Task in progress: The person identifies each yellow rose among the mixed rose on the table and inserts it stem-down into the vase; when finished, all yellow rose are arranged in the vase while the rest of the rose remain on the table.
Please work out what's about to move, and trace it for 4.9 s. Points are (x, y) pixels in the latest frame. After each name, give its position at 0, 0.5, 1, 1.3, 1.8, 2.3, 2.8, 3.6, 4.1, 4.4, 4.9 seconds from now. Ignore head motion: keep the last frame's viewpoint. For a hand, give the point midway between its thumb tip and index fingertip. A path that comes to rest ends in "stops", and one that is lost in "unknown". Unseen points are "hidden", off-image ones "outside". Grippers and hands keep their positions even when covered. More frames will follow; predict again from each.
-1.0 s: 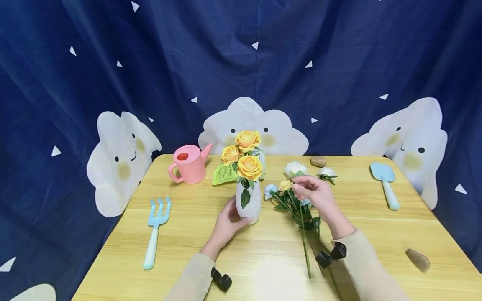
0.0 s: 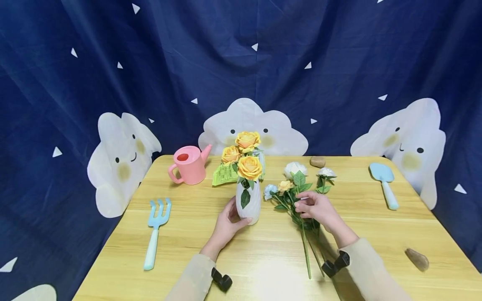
yellow rose with green stem: (285, 186) (285, 186) (285, 186) (286, 188) (285, 188) (287, 180) (288, 162) (318, 105) (326, 81) (316, 81) (279, 110)
right hand: (295, 202) (295, 209) (294, 205) (294, 208) (298, 209) (296, 202) (294, 187) (304, 138) (301, 117) (294, 118) (269, 140)

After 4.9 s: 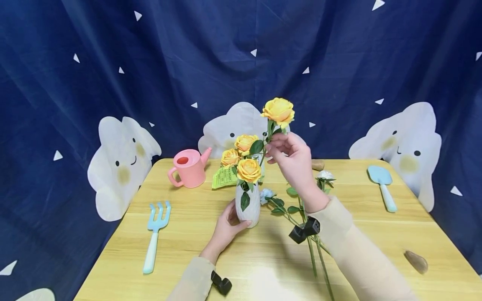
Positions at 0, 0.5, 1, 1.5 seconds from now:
yellow rose with green stem: (278, 113) (281, 130) (271, 142) (265, 148)
right hand: (268, 143) (266, 156) (261, 166) (261, 174)

